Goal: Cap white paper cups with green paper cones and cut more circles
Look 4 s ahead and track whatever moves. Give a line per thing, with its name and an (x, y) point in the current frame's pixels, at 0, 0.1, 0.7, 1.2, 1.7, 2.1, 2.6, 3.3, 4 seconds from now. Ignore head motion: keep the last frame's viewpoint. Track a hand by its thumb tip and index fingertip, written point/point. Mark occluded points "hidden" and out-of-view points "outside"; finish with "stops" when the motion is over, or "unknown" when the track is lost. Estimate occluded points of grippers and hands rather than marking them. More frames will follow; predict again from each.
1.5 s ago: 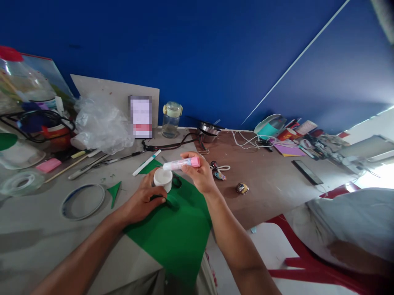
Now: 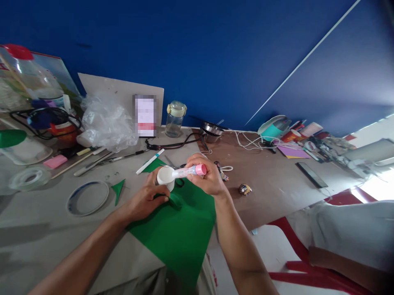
glue tube with pink end: (190, 171) (190, 168) (175, 169) (186, 173) (179, 170) (179, 175) (182, 176) (184, 162) (184, 161)
right hand: (186, 175)/(186, 171) (188, 170)/(188, 166) (172, 173)/(174, 166) (184, 177)/(184, 173) (178, 174)/(179, 167) (176, 179)/(176, 174) (180, 179)/(180, 175) (182, 163)/(184, 157) (187, 153)/(186, 159)

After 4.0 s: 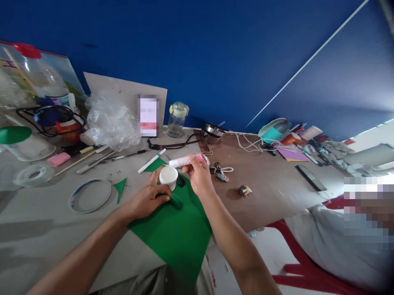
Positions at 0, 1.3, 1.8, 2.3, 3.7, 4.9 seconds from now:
glue tube with pink end: (186, 161) (172, 165) (178, 159) (181, 159) (185, 163) (190, 160)
right hand: (190, 154)/(188, 159) (167, 169)/(165, 157) (176, 160)/(175, 158) (175, 163)/(179, 157) (179, 161)/(185, 162) (193, 149)/(195, 157)

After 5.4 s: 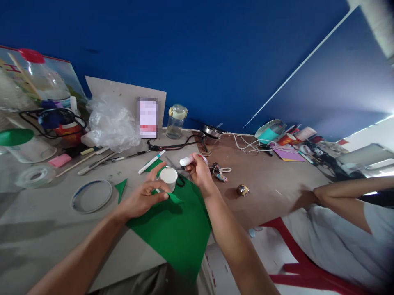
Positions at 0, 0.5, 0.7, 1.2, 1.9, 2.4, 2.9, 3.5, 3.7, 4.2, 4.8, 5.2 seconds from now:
glue tube with pink end: (187, 161) (190, 164) (192, 162) (194, 161) (195, 152) (190, 153) (185, 151) (180, 149) stops
green paper cone: (174, 198) (154, 169) (154, 170) (152, 168) (151, 167) (150, 167) (154, 168) (150, 165) (148, 164) (148, 162) (153, 168) (153, 168)
left hand: (170, 194)/(168, 197) (143, 170)/(141, 169) (144, 170)/(143, 169) (142, 168)/(139, 167) (141, 167)/(138, 167) (141, 167)/(138, 166) (146, 168)/(142, 168) (143, 164)/(141, 166) (140, 163)/(138, 165) (138, 163)/(136, 164) (146, 166)/(144, 167) (147, 167)/(146, 168)
right hand: (192, 150)/(192, 157) (191, 153)/(190, 156) (192, 154)/(192, 155) (196, 152)/(195, 148) (191, 156)/(196, 157) (185, 156)/(184, 157) unknown

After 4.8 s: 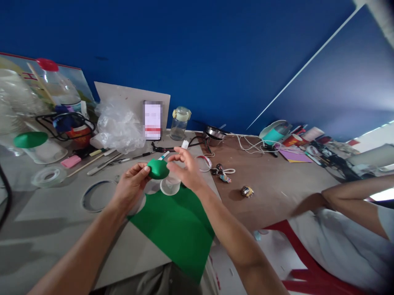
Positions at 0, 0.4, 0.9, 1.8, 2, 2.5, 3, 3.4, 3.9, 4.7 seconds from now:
green paper cone: (158, 169) (158, 169) (158, 169) (159, 172) (158, 172) (158, 176) (154, 170) (156, 173) (167, 166) (171, 177)
left hand: (151, 167)/(150, 167) (152, 168)/(152, 169) (150, 166)/(151, 171) (153, 170)/(152, 173) (153, 168)/(153, 175) (152, 169)/(149, 173) (146, 164)/(143, 167) (149, 165)/(146, 169) (148, 164)/(152, 167) (170, 190)/(171, 177)
right hand: (167, 164)/(172, 149) (158, 170)/(160, 151) (157, 170)/(163, 157) (153, 172)/(162, 155) (157, 172)/(163, 157) (157, 168)/(164, 155) (148, 186)/(151, 158) (152, 185)/(156, 157) (163, 177)/(166, 153) (168, 187)/(168, 166)

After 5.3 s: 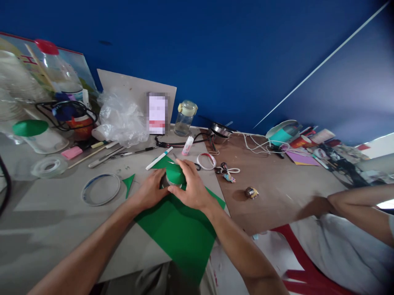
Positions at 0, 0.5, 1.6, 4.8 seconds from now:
white paper cup: (168, 182) (168, 181) (165, 176) (34, 169)
green paper cone: (175, 174) (175, 173) (166, 164) (25, 154)
left hand: (171, 186)/(170, 181) (174, 186)/(168, 183) (168, 175)/(162, 167) unknown
right hand: (169, 186)/(175, 159) (170, 178)/(174, 157) (164, 184)/(179, 155) (22, 172)/(48, 158)

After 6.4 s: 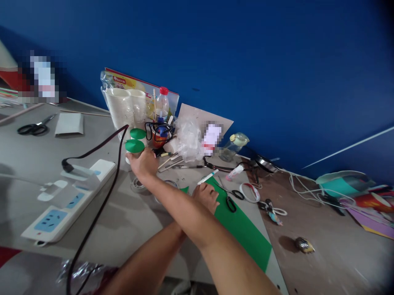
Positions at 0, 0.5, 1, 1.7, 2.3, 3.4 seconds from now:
right hand: (126, 152)/(142, 151) (126, 157)/(145, 150) (218, 179)/(217, 168) (229, 189)/(226, 185) (228, 188)/(224, 185) (233, 199)/(231, 190)

